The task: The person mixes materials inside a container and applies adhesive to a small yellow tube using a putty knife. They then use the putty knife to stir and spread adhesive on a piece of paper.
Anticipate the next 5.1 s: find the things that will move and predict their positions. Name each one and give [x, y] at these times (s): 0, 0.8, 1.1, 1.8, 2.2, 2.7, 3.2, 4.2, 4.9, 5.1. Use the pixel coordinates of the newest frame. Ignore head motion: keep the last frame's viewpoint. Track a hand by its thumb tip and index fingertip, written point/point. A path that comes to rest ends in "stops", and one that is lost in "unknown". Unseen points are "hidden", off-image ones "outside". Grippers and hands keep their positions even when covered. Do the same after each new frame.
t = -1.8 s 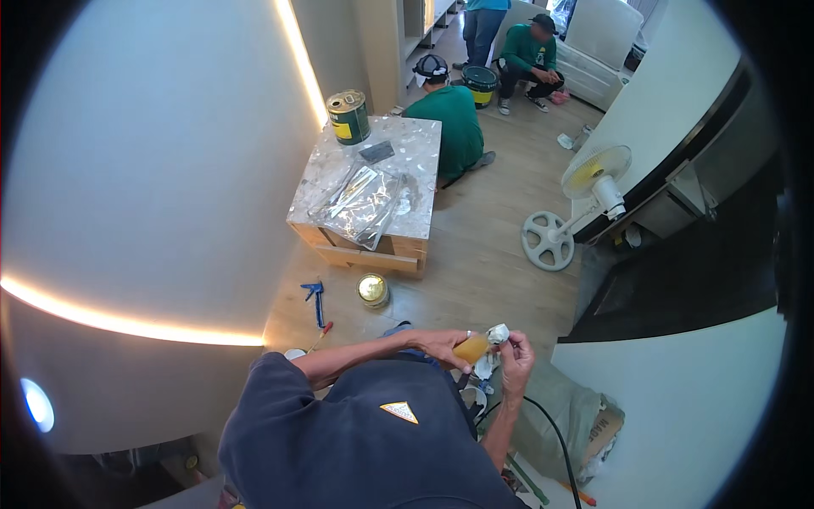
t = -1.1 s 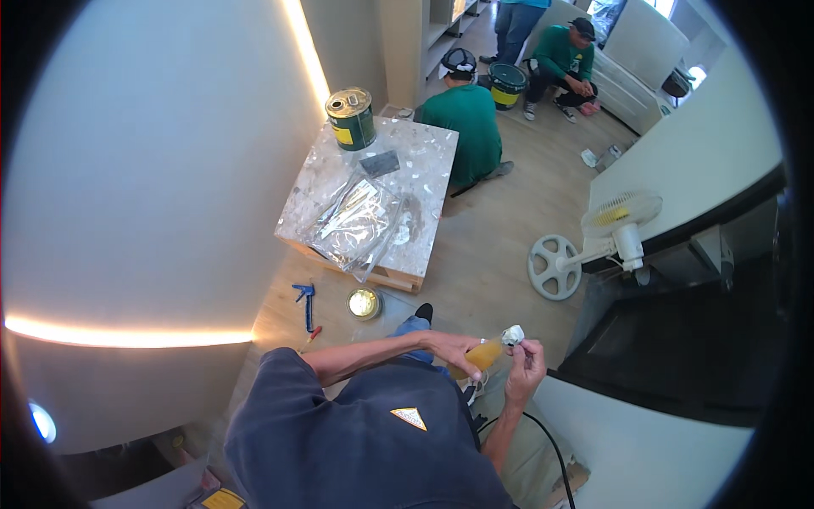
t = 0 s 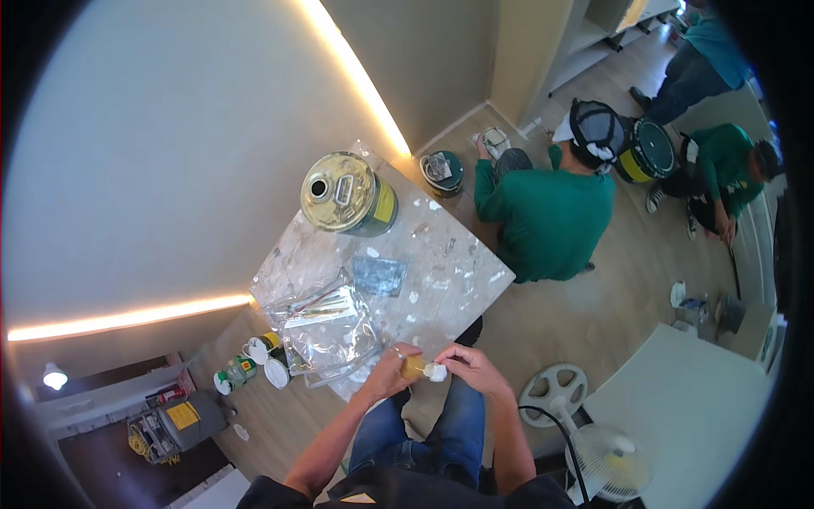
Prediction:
small bottle of amber liquid with white cap: [418, 368] [400, 351] [393, 349] stops
beige canvas tool bag: [395, 446] [395, 446] [395, 446] [395, 446] [395, 446] [395, 446] [395, 446] [408, 436] [415, 428] [410, 425]
left hand: [421, 377]/[419, 353] [425, 352]/[406, 332] [419, 351]/[403, 330] [406, 352]/[383, 333] [403, 371]/[377, 356] [405, 424]/[385, 412] [405, 461]/[401, 457] [413, 445]/[418, 446] [428, 435]/[432, 434] [427, 430]/[431, 427]
right hand: [445, 362]/[437, 361] [439, 328]/[436, 320] [420, 317]/[419, 305] [603, 229]/[605, 215] [519, 253]/[519, 238] [368, 341]/[357, 322] [313, 480]/[307, 474] [386, 438]/[383, 437] [391, 450]/[381, 449] [406, 426]/[396, 422]

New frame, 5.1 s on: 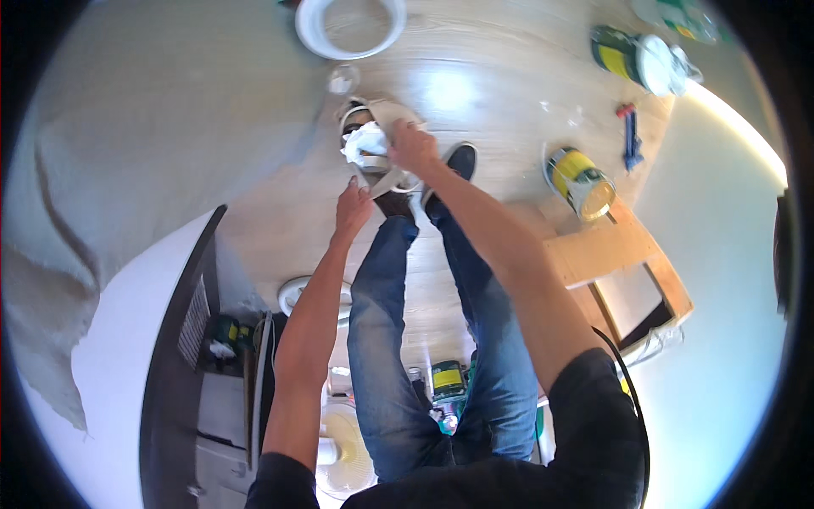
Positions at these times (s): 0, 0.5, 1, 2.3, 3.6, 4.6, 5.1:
beige canvas tool bag: [379, 146] [414, 244] [563, 419] [605, 411] [613, 404] [599, 407] [600, 409]
brown rectangular sharpening stone block: hidden hidden hidden hidden [622, 403] [611, 460] [591, 450]
left hand: [366, 189]/[357, 181] [360, 269]/[355, 252] [553, 447]/[553, 433] [610, 405]/[623, 393] [616, 406]/[616, 405] [622, 395]/[624, 392] [627, 394]/[624, 395]
right hand: [390, 149]/[401, 123] [441, 259]/[442, 243] [538, 426]/[546, 414] [572, 432]/[586, 429] [610, 403]/[618, 401] [596, 456]/[610, 449] [579, 449]/[582, 445]

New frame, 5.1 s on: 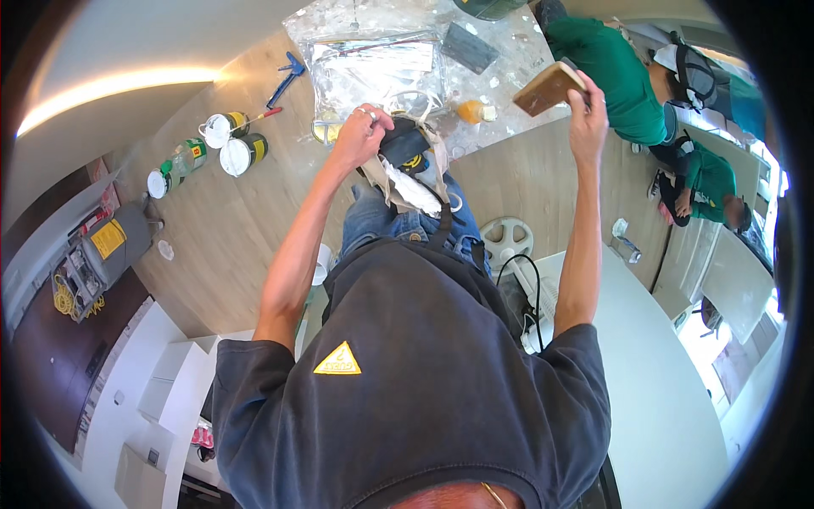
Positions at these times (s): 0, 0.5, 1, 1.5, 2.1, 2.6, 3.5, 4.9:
brown rectangular sharpening stone block: [548, 89] [519, 79] [509, 97] stops
left hand: [380, 128]/[387, 127] [382, 142]/[385, 122] [382, 138]/[390, 120] [384, 139]/[398, 129] [371, 120]/[381, 108] [377, 118]/[388, 113] [384, 122]/[398, 117] [372, 142]/[387, 138]
right hand: [574, 91]/[578, 75] [530, 82]/[539, 69] [534, 106]/[532, 104] [537, 136]/[548, 130] [414, 155]/[405, 141] [413, 139]/[412, 130] [428, 136]/[430, 127] [410, 156]/[407, 146]

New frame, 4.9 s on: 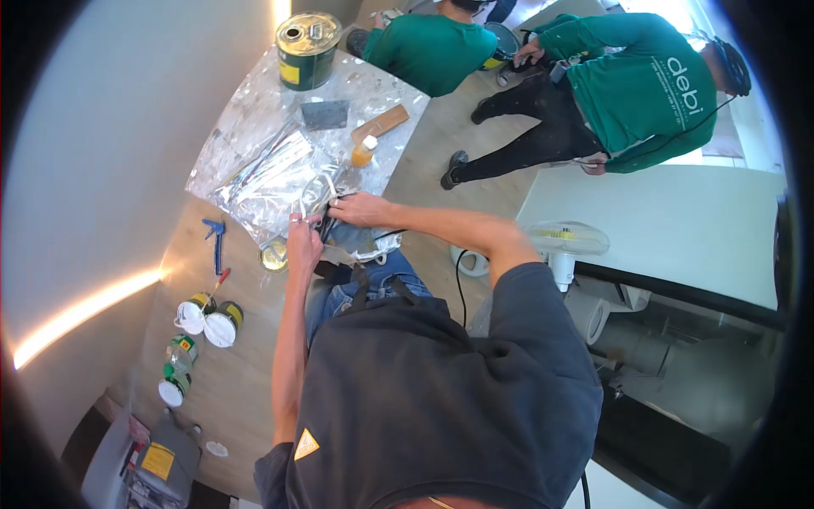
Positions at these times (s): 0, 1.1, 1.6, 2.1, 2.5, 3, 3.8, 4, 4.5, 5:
putty knife with pale handle: hidden [420, 172] [418, 110] [401, 113] stops
right hand: [343, 219]/[336, 215] [445, 192]/[442, 189] [432, 131]/[430, 127] [413, 132]/[411, 132] [421, 140]/[420, 132] [335, 224]/[325, 218] [346, 227]/[343, 225] [342, 224]/[340, 222] [355, 227]/[353, 228] [372, 234]/[362, 214]

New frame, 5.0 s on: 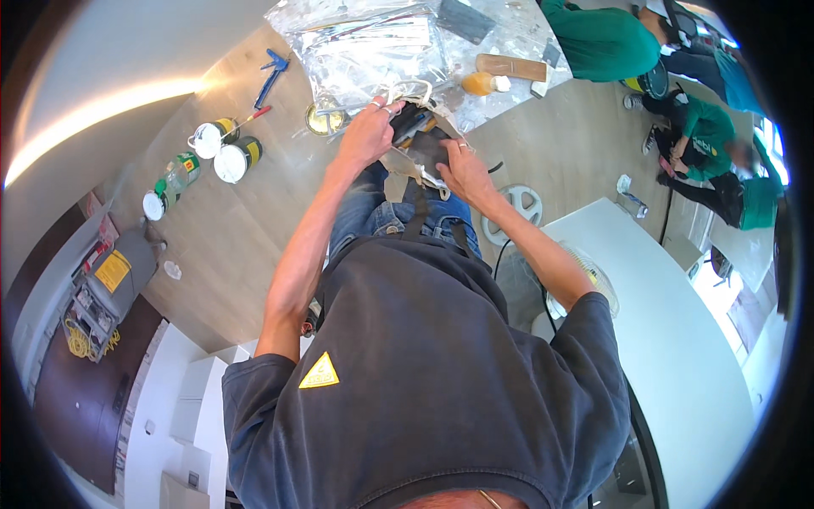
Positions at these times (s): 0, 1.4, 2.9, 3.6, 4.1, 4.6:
beige canvas tool bag: [420, 145] [427, 149] [419, 145] [424, 149] [423, 162] [425, 148]
left hand: [384, 126]/[400, 105] [401, 131]/[399, 122] [396, 118]/[395, 109] [400, 123]/[401, 114] [400, 135]/[402, 125] [402, 120]/[405, 111]
right hand: [442, 165]/[444, 139] [417, 154]/[434, 149] [423, 178]/[422, 172] [439, 135]/[440, 130] [437, 164]/[434, 162] [421, 147]/[423, 138]

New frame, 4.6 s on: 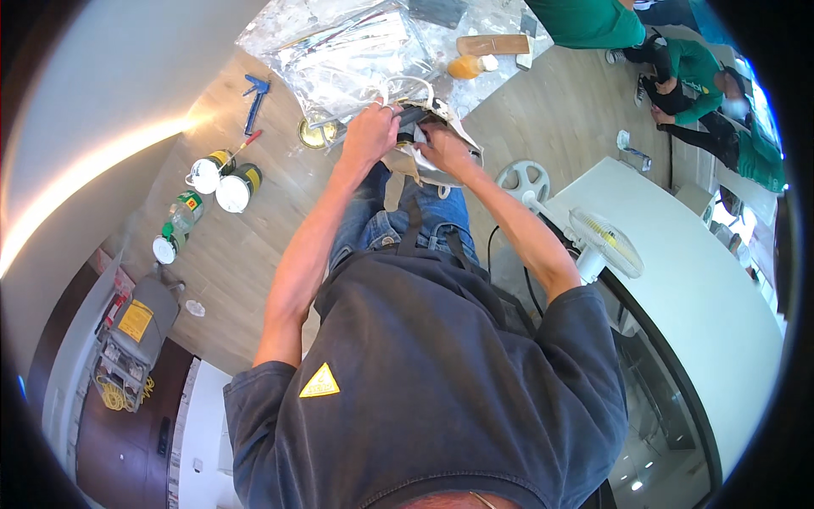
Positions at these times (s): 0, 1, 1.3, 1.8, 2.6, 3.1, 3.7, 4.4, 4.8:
left hand: [397, 120]/[398, 110] [394, 129]/[393, 124] [394, 142]/[395, 137] [390, 157]/[404, 133] [394, 136]/[397, 124] [395, 134]/[398, 121] [388, 130]/[398, 116] [375, 140]/[401, 119] [371, 136]/[395, 111]
right hand: [420, 143]/[421, 134] [417, 166]/[411, 149] [425, 133]/[430, 126] [437, 134]/[438, 125] [437, 150]/[434, 142] [432, 167]/[430, 161] [427, 154]/[433, 145] [419, 136]/[410, 122] [424, 145]/[417, 142]

